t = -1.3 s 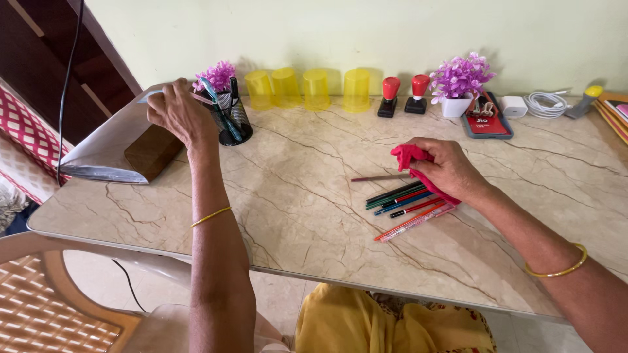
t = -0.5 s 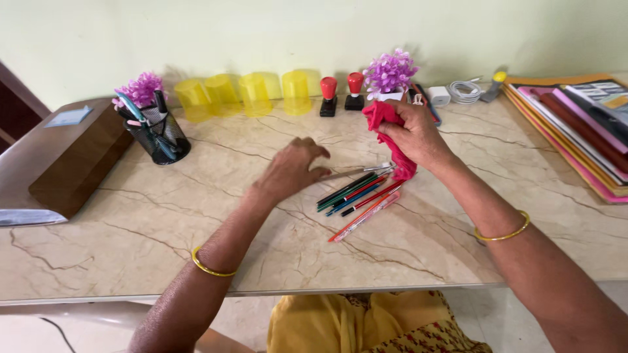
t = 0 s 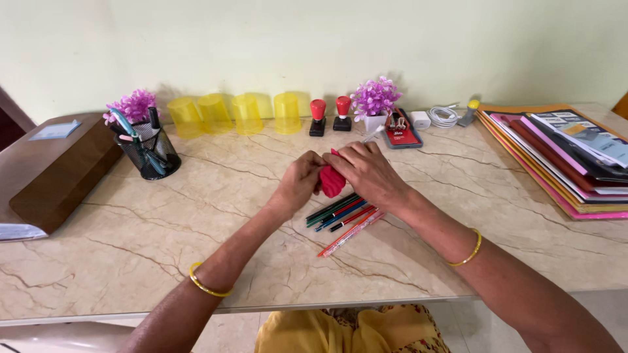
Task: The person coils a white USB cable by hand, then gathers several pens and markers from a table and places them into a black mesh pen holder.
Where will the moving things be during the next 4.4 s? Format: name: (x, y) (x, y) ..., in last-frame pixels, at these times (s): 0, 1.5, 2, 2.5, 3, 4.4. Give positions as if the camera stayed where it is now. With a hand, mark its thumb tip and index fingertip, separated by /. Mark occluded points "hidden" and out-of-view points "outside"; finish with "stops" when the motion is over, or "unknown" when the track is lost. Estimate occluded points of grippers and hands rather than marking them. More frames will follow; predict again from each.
red cloth: (332, 179) (347, 178) (352, 173) (380, 146) (364, 150) (350, 175)
brown paintbrush: (357, 145) hidden hidden (137, 104) stops
dark green pen: (332, 207) (332, 207) (332, 207) (348, 194) (329, 158) (259, 56)
left hand: (321, 168)/(326, 165) (109, 96)/(96, 74) (167, 96)/(139, 66) (343, 203)/(337, 196) (331, 147)/(323, 140) (273, 86)/(270, 70)
right hand: (346, 171)/(332, 158) (354, 173)/(336, 166) (352, 168)/(339, 165) (371, 132)/(367, 126) (356, 129)/(348, 127) (334, 166)/(330, 163)

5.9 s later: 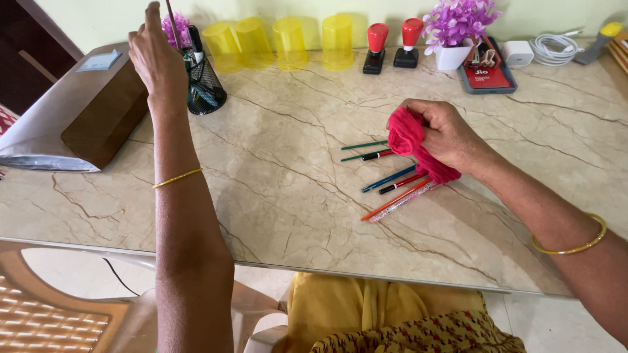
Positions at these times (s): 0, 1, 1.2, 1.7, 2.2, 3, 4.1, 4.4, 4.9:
red cloth: (411, 141) (412, 141) (411, 142) (414, 141) (445, 106) (570, 187) (505, 77) (427, 95) (398, 130)
dark green pen: hidden (198, 74) (193, 75) (176, 74) stops
green paintbrush: (361, 156) (361, 156) (361, 156) (361, 156) (361, 156) (387, 47) (404, 96) (410, 76) (375, 90)
left hand: (161, 32)/(153, 6) (169, 8)/(160, 5) (179, 18)/(171, 15) (179, 24)/(165, 22) (355, 120)/(345, 107) (359, 87)/(371, 77) (364, 112)/(369, 101) (385, 116)/(384, 106) (366, 68)/(378, 72)
right hand: (395, 129)/(394, 133) (397, 130)/(397, 135) (397, 130)/(397, 136) (401, 132)/(399, 135) (430, 81)/(433, 74) (503, 108)/outside (523, 31)/(520, 22) (424, 74)/(415, 67) (387, 121)/(377, 115)

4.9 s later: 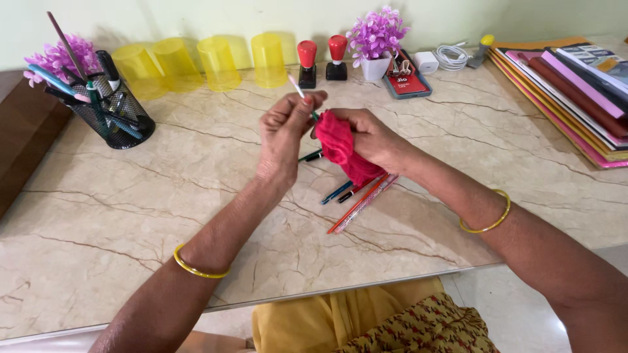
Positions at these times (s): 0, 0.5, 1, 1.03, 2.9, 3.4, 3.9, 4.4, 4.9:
red cloth: (341, 147) (338, 159) (342, 165) (342, 166) (342, 172) (344, 169) (372, 116) (385, 121) (379, 125)
green paintbrush: (314, 114) (296, 63) (0, 79) outside hidden hidden (44, 86) stops
red pencil with black end: (313, 156) (313, 156) (313, 156) (313, 156) (313, 156) (313, 156) (313, 156) (344, 149) (339, 106)
left hand: (303, 95)/(314, 98) (307, 101)/(314, 97) outside outside (29, 73)/(31, 82) unknown
right hand: (329, 140)/(320, 136) (325, 148)/(323, 151) (329, 156)/(328, 160) (328, 157)/(328, 160) (333, 166)/(331, 166) (336, 163)/(334, 162) (358, 103)/(355, 101) (370, 93)/(365, 92) (363, 91)/(358, 88)

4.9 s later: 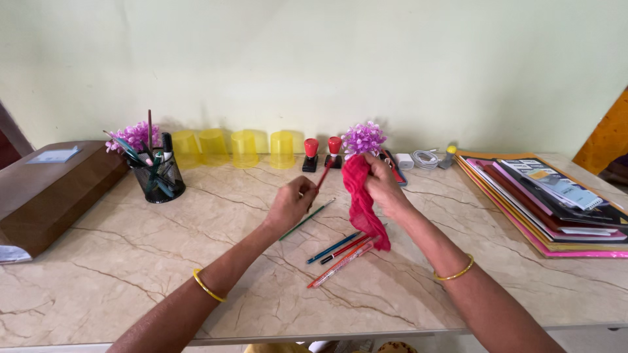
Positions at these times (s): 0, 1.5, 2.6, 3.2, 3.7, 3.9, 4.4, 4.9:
red cloth: (360, 196) (334, 211) (350, 196) (348, 200) (343, 208) (340, 209) (335, 210) (353, 195)
red pencil with black end: (323, 177) (308, 183) (332, 192) (259, 131) (93, 134) (110, 138) (138, 168) (150, 176)
left hand: (314, 194)/(313, 193) (318, 164)/(316, 167) (335, 195)/(342, 193) (248, 127)/(252, 123) (77, 116)/(69, 112) (87, 119)/(82, 114) (116, 139)/(119, 137) (303, 183)/(298, 175)
right hand: (349, 170)/(346, 168) (325, 199)/(321, 205) (345, 175)/(342, 176) (337, 184)/(332, 181) (332, 199)/(330, 201) (330, 202)/(328, 204) (325, 204)/(324, 206) (345, 180)/(344, 182)

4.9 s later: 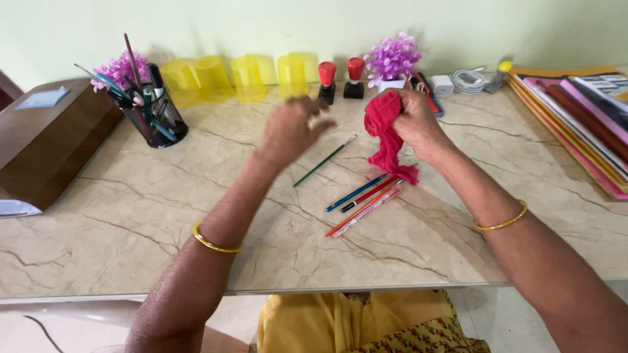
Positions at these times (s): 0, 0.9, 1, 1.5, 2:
red cloth: (385, 131) (406, 118) (394, 126) (413, 117) (375, 137)
green paintbrush: (325, 161) (387, 114) (377, 122) (392, 120) (353, 75)
left hand: (324, 120)/(317, 109) (364, 142)/(371, 152) (364, 142)/(372, 152) (369, 151)/(374, 167) (337, 109)/(349, 111)
right hand: (375, 113)/(374, 117) (406, 84)/(399, 85) (388, 99)/(382, 100) (412, 81)/(404, 81) (363, 115)/(357, 123)

